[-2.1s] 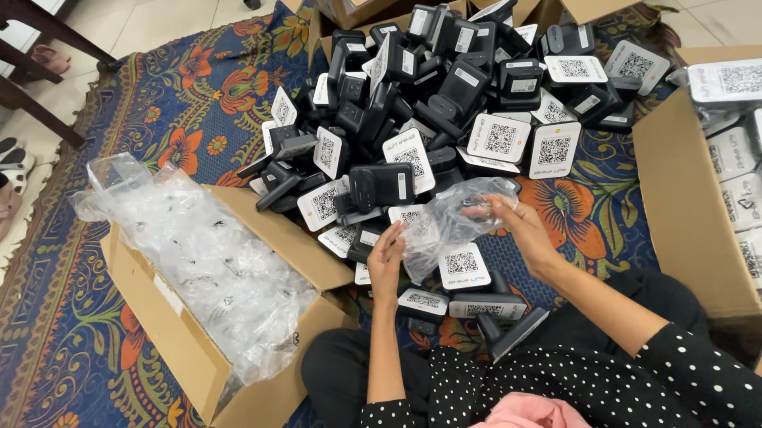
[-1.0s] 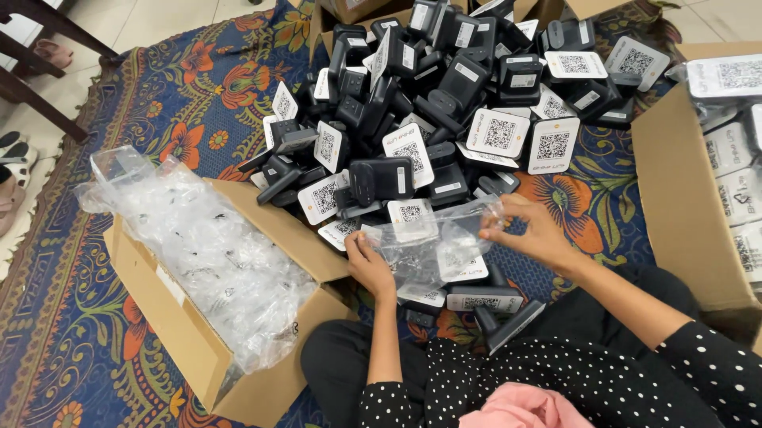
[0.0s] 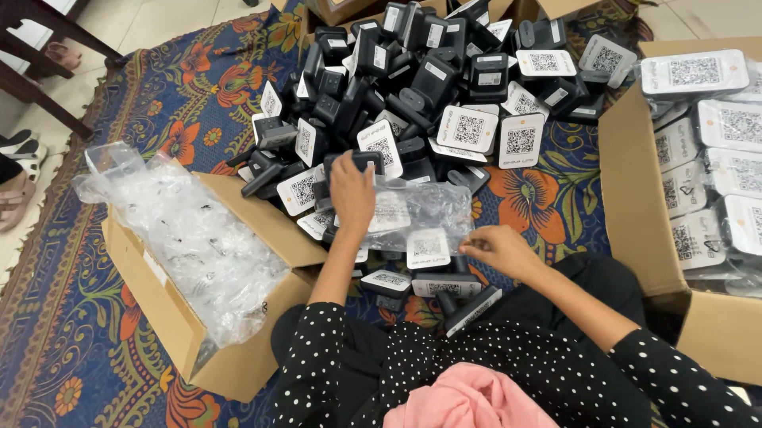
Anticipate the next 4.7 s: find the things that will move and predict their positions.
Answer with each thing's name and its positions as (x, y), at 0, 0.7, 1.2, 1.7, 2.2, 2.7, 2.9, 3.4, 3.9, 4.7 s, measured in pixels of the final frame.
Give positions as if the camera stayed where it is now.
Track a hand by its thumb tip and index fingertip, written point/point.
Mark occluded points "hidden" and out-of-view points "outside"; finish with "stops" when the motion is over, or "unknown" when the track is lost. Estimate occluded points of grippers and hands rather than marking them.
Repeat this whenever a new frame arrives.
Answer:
clear plastic bag: (411, 216) (377, 219) (391, 221) (408, 209) (413, 208) (376, 178) (393, 160) (411, 154) (402, 148) (472, 93)
black QR code speaker with white face: (446, 285) (440, 286) (520, 200) (510, 211) (487, 212) (465, 234) (473, 212) (470, 217) (452, 192) (481, 184)
left hand: (371, 166)/(348, 152) (445, 242)/(438, 215) (442, 227)/(446, 215) (437, 212)/(445, 182) (425, 204)/(447, 163) (422, 206)/(458, 169) (420, 205)/(456, 174) (443, 227)/(462, 196) (485, 237)/(507, 205) (453, 206)/(435, 190)
right hand: (463, 252)/(463, 246) (464, 292)/(449, 269) (507, 216)/(544, 206) (523, 213)/(526, 213) (535, 207)/(514, 201) (496, 229)/(484, 224) (505, 213)/(495, 206) (493, 214)/(485, 212) (495, 217)/(483, 211) (517, 201)/(508, 200)

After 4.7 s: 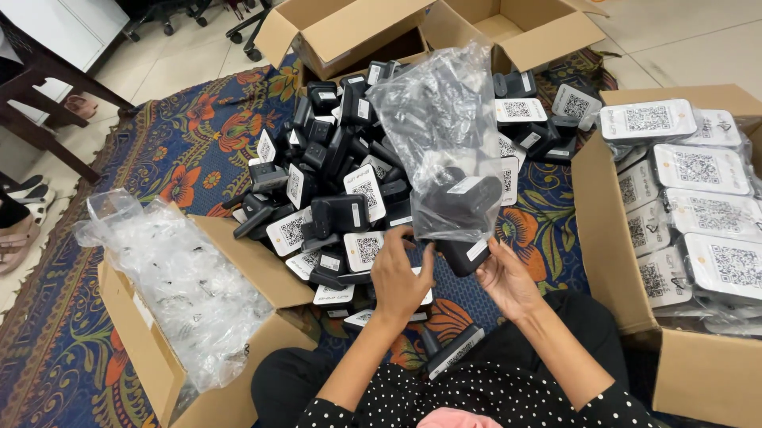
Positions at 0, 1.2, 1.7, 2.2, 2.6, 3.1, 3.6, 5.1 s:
clear plastic bag: (443, 143) (404, 198) (451, 214) (466, 240) (475, 274) (454, 261) (463, 287) (611, 171)
black QR code speaker with white face: (461, 224) (431, 228) (459, 220) (461, 240) (475, 289) (464, 294) (466, 304) (611, 171)
left hand: (429, 247)/(411, 232) (492, 251)/(497, 218) (496, 290)/(505, 252) (474, 289)/(480, 277) (469, 269)/(465, 266) (455, 267)/(453, 267) (475, 294)/(470, 270) (557, 160)/(553, 168)
right hand: (493, 241)/(485, 239) (474, 252)/(476, 229) (497, 246)/(477, 239) (479, 252)/(479, 244) (483, 257)/(482, 247) (471, 279)/(465, 269) (476, 274)/(470, 272) (605, 216)/(631, 161)

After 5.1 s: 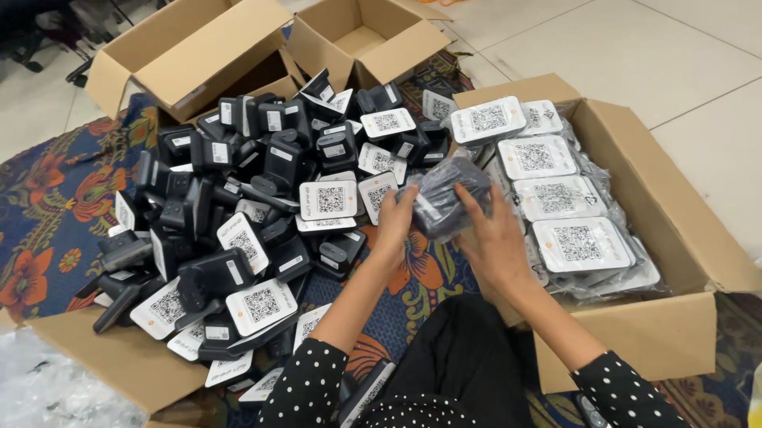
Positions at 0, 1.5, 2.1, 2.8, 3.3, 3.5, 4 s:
clear plastic bag: (450, 196) (512, 166) (494, 165) (505, 163) (512, 158) stops
black QR code speaker with white face: (450, 196) (512, 166) (494, 165) (505, 163) (512, 158) stops
left hand: (410, 187)/(414, 192) (510, 186)/(525, 148) (507, 176)/(523, 135) (501, 184)/(521, 146) (322, 299)/(316, 270) (284, 334)/(275, 308) (137, 408)/(108, 398)
right hand: (458, 238)/(462, 185) (540, 148)/(552, 140) (538, 161)/(534, 157) (525, 175)/(531, 155) (403, 263)/(396, 251) (344, 341)/(336, 330) (219, 410)/(204, 398)

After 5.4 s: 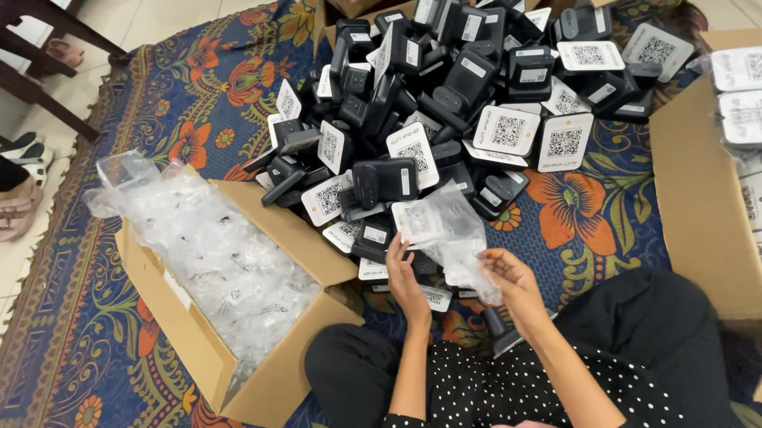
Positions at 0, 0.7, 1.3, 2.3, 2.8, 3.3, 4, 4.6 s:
clear plastic bag: (452, 238) (459, 255) (459, 250) (458, 251) (467, 242) (467, 267) (475, 256) (474, 274)
left hand: (405, 264)/(401, 237) (411, 248)/(414, 236) (462, 269)/(464, 259) (453, 276)/(447, 258) (436, 266)/(456, 258) (417, 258)/(426, 245) (394, 252)/(422, 235) (423, 273)/(399, 236)
right hand: (484, 273)/(480, 258) (481, 279)/(477, 274) (495, 267)/(486, 256) (471, 287)/(478, 250) (481, 283)/(482, 261) (535, 257)/(528, 251) (537, 256)/(540, 241) (535, 264)/(510, 262)

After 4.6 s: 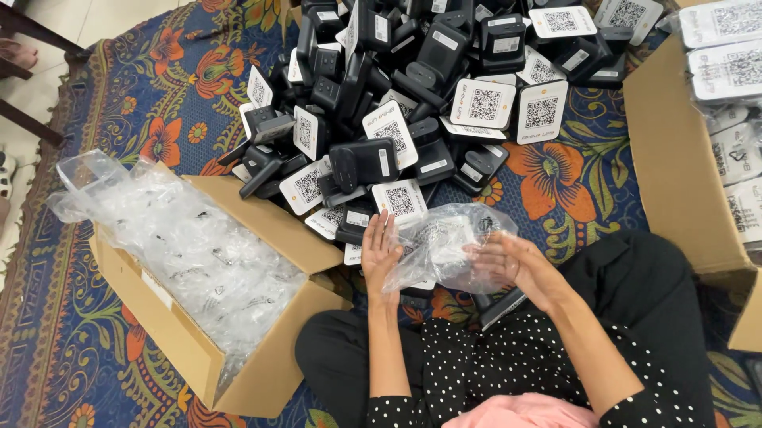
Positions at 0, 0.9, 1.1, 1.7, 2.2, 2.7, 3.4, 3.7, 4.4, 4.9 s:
clear plastic bag: (452, 247) (428, 251) (426, 249) (393, 249) (395, 243) (447, 220) (500, 160) (519, 159) (493, 182) (508, 205)
black QR code speaker with white face: (501, 307) (501, 307) (501, 307) (497, 301) (508, 289) (527, 240) (536, 212) (539, 207) (528, 203) (517, 207)
left hand: (403, 250)/(377, 215) (369, 236)/(355, 222) (379, 235)/(337, 230) (443, 251)/(436, 232) (435, 241)/(432, 237) (506, 213)/(506, 207) (528, 215)/(538, 191) (518, 212)/(522, 194) (562, 251)/(566, 238) (587, 276)/(594, 260)
right hand: (511, 232)/(487, 233) (484, 248)/(474, 223) (484, 253)/(482, 220) (493, 297)/(485, 257) (524, 290)/(516, 279) (547, 239)/(519, 229) (543, 219)/(534, 213) (557, 215)/(544, 208) (545, 237)/(529, 218) (528, 239)/(515, 230)

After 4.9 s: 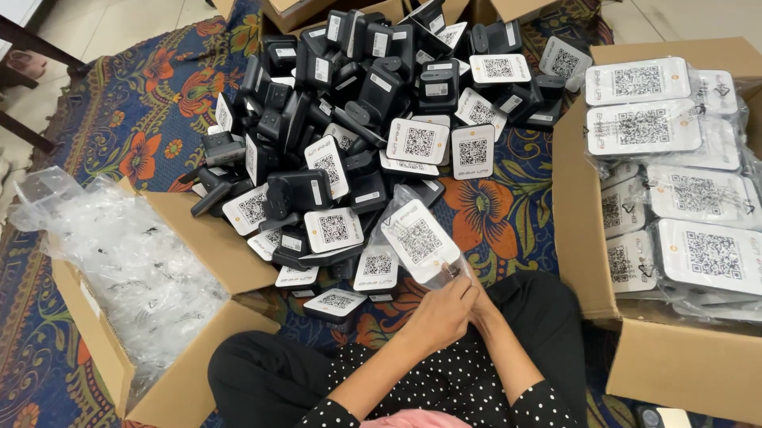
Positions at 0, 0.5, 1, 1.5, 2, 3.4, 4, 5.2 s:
clear plastic bag: (419, 238) (446, 246) (442, 258) (456, 279) (439, 280) (433, 285) (435, 283) (629, 164)
black QR code speaker with white face: (419, 241) (436, 245) (428, 258) (452, 285) (437, 293) (433, 300) (434, 284) (636, 162)
left hand: (466, 310)/(473, 296) (468, 266)/(471, 243) (402, 223)/(405, 227) (435, 258)/(437, 261) (432, 255)/(427, 262) (415, 253)/(414, 249) (427, 247)/(415, 248) (608, 199)/(632, 167)
right hand: (447, 269)/(439, 260) (470, 256)/(462, 252) (466, 247)/(454, 249) (504, 235)/(472, 237) (477, 238)/(457, 235) (440, 261)/(438, 253) (460, 248)/(457, 242) (646, 195)/(644, 182)

